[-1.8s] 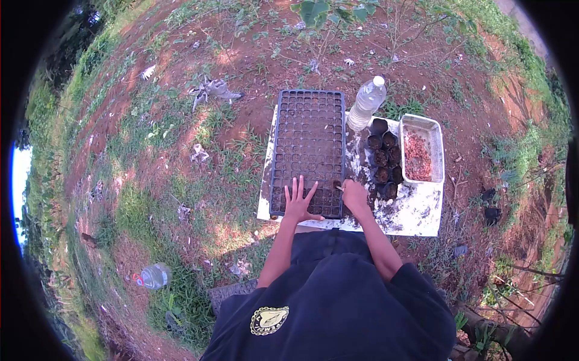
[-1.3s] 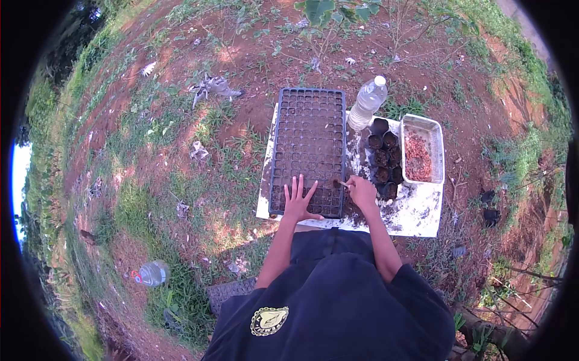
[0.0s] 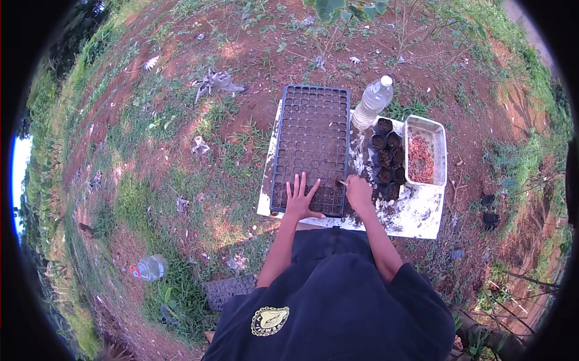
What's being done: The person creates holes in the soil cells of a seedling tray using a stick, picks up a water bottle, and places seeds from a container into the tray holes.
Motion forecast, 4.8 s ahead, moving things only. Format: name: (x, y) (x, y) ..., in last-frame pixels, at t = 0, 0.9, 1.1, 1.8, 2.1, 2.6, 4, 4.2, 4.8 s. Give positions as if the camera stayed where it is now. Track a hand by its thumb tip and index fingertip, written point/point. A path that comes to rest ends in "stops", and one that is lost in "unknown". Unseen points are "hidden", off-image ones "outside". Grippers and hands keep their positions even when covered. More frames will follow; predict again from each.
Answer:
right hand: (348, 185)/(348, 185) (348, 186)/(347, 185) (349, 186)/(348, 185) (348, 185)/(348, 187) (346, 185)/(347, 186) (347, 187)/(347, 188) (344, 176)/(345, 174) (350, 186)/(351, 182) (343, 190)/(343, 190)

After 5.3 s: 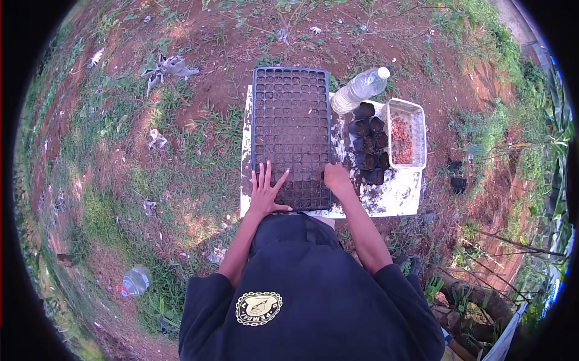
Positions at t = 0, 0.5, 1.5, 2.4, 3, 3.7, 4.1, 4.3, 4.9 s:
right hand: (329, 171)/(330, 172) (329, 182)/(332, 176) (332, 187)/(334, 181) (337, 183)/(337, 183) (333, 178)/(333, 179) (335, 178)/(335, 179) (334, 178)/(334, 179) (336, 181)/(336, 182) (333, 175)/(335, 176)

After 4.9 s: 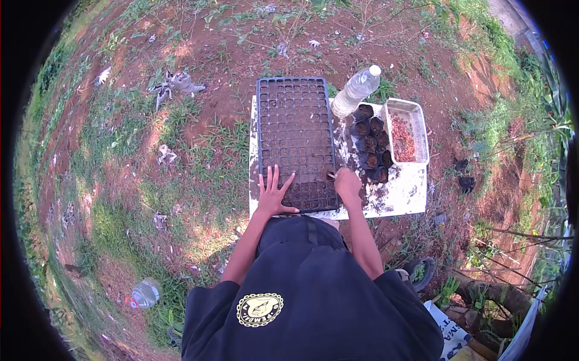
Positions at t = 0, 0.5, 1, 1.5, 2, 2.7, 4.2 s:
small wooden stick: (332, 175) (336, 175) (333, 179) (334, 177) (336, 179) (342, 183) (358, 179)
right hand: (338, 175)/(340, 176) (340, 175)/(342, 177) (338, 178)/(339, 180) (340, 178)/(340, 179) (341, 181)/(340, 181) (345, 189)/(344, 183) (372, 190)/(372, 183)

